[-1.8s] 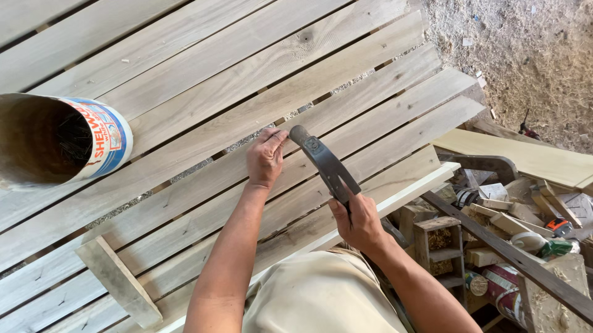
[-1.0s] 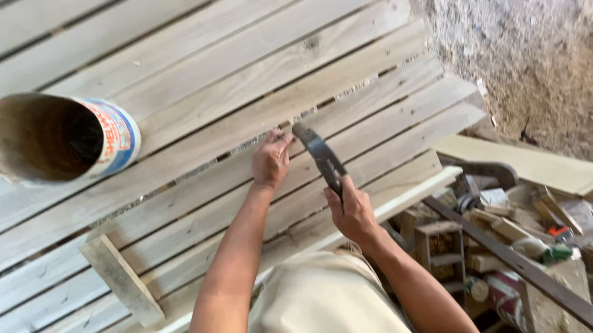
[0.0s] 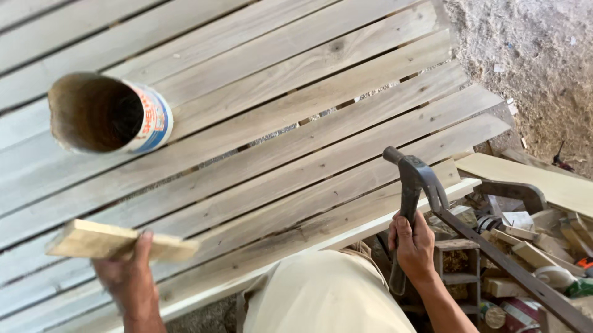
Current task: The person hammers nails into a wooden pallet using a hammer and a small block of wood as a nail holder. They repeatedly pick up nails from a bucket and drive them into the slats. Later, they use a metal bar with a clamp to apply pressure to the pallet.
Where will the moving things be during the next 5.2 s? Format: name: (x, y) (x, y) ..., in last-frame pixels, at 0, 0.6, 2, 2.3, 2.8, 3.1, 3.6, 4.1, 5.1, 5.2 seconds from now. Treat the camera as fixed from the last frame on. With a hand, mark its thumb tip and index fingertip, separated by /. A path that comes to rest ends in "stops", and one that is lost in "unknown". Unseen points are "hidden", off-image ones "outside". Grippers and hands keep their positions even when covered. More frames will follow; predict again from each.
claw hammer: (410, 196) (400, 228) (415, 203) (380, 248) (345, 296) (330, 263) (330, 257) (340, 295) (347, 264) (353, 261)
small tapered wooden block: (123, 243) (299, 213) (279, 182) (303, 186) stops
left hand: (146, 236)/(119, 237) (289, 186)/(282, 166) (271, 198)/(270, 181) (291, 201)/(297, 187) (295, 207)/(301, 193) (304, 210)/(299, 191) (301, 205)/(299, 188) (300, 204)/(300, 186) (308, 205)/(301, 187) (308, 200)/(301, 186)
right hand: (399, 219)/(393, 222) (369, 256)/(381, 234) (398, 230)/(401, 224) (387, 269)/(387, 257) (370, 309)/(371, 273) (351, 280)/(360, 259) (358, 280)/(357, 256) (359, 300)/(365, 274) (356, 284)/(362, 259) (359, 271)/(362, 257)

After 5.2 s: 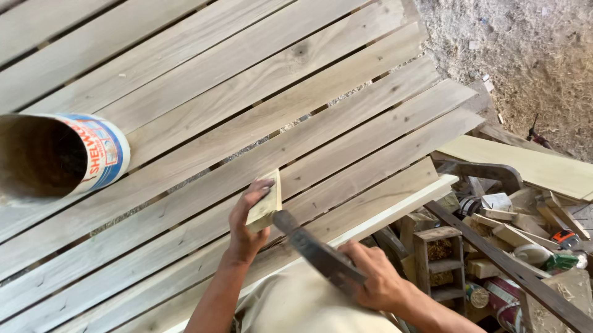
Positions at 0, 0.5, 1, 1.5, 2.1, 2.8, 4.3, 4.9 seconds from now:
claw hammer: (329, 261) (366, 212) (371, 218) (301, 263) (317, 292) (305, 252) (308, 166) (348, 188)
small tapered wooden block: (266, 200) (260, 207) (263, 198) (268, 197) (256, 200) (260, 186) (258, 185) (252, 181)
left hand: (277, 204)/(267, 193) (277, 208)/(262, 189) (273, 196)/(266, 183) (277, 202)/(268, 184) (264, 211)/(251, 185) (266, 189)/(256, 173) (259, 188)/(258, 172) (256, 184)/(256, 171)
right hand: (336, 270)/(338, 256) (359, 230)/(360, 229) (365, 237)/(365, 233) (331, 282)/(331, 262) (333, 298)/(338, 276) (327, 262)/(328, 245) (307, 180)/(320, 176) (340, 205)/(345, 211)

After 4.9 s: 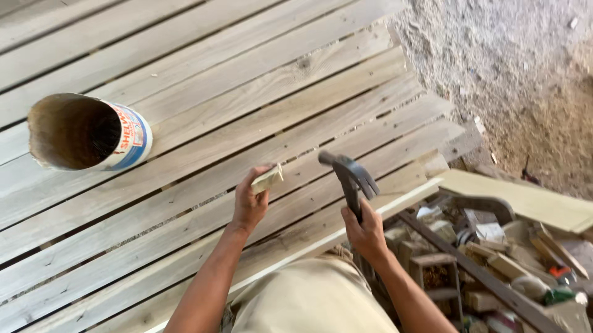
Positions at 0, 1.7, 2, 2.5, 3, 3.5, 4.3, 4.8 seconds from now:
claw hammer: (352, 192) (308, 198) (309, 202) hidden hidden hidden (200, 277) (191, 283)
small tapered wooden block: (267, 179) (96, 326) (106, 329) outside outside (36, 311) stops
left hand: (270, 185)/(271, 172) outside/(107, 310) (123, 332)/(113, 306) outside/(96, 328) outside/(54, 312) (75, 269)/(67, 249) (97, 121)/(108, 118) (101, 120)/(109, 117)
right hand: (344, 207)/(349, 214) (302, 223)/(311, 234) (304, 221)/(316, 232) unknown

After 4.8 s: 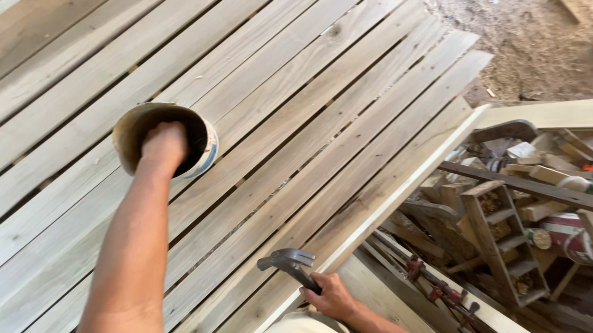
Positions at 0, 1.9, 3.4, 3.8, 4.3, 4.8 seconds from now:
claw hammer: (296, 271) outside outside outside outside outside
left hand: (176, 142)/(178, 140) outside outside outside outside outside
right hand: (304, 291)/(313, 293) outside outside outside outside outside

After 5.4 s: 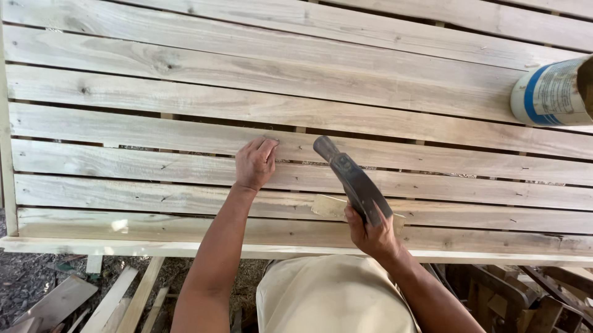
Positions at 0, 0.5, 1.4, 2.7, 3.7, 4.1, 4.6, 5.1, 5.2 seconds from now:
claw hammer: (357, 188) (369, 189) (325, 167) (349, 179) (240, 186) (232, 184) (238, 186) (231, 186) (230, 187)
handful of nails: hidden hidden hidden (260, 153) (220, 209) (201, 197) (141, 140) stops
left hand: (275, 144)/(275, 144) (271, 137)/(272, 136) (277, 139)/(272, 140) (263, 149)/(265, 143) (217, 211)/(224, 202) (203, 197)/(206, 196) (145, 137)/(141, 134) (150, 135)/(146, 135) (150, 135)/(145, 135)
right hand: (349, 205)/(350, 193) (363, 214)/(368, 199) (327, 184)/(334, 180) (339, 198)/(346, 182) (226, 216)/(238, 213) (218, 211)/(228, 210) (222, 208)/(233, 209) (216, 209)/(229, 210) (215, 209)/(228, 210)

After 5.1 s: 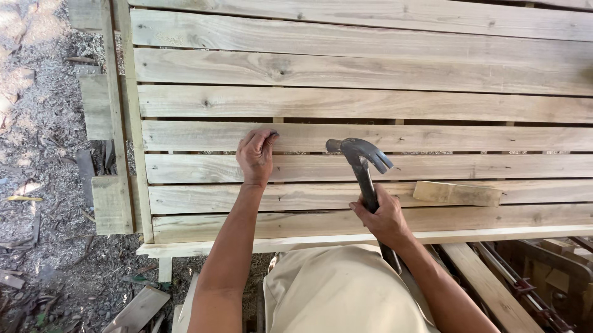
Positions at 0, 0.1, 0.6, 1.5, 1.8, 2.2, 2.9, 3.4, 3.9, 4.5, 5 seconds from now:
claw hammer: (365, 181) (362, 181) (308, 153) (270, 161) (218, 206) (268, 186) (435, 246) outside outside outside outside
small tapered wooden block: (458, 194) (458, 194) (458, 194) (458, 194) (458, 194) (458, 194) (458, 194) (458, 194) (458, 194) (472, 203) (519, 181)
handful of nails: (272, 137) (272, 138) (276, 141) (273, 146) (260, 145) (261, 146) (253, 134) (244, 138) (387, 195) hidden hidden
left hand: (276, 135)/(273, 135) (276, 135)/(272, 136) (280, 139)/(276, 138) (274, 140)/(274, 136) (263, 140)/(259, 140) (262, 138)/(258, 137) (262, 133)/(257, 126) (252, 143)/(251, 139) (391, 198)/(391, 184) (463, 214)/(456, 188) (502, 183)/(497, 176)
right hand: (352, 204)/(365, 205) (350, 205)/(363, 205) (330, 185)/(337, 179) (312, 173)/(322, 170) (330, 185)/(335, 168) (317, 170)/(327, 162) (340, 186)/(350, 185) (474, 240)/(484, 237) (529, 204)/(539, 203) (504, 209)/(500, 200) (521, 231)/(536, 192)

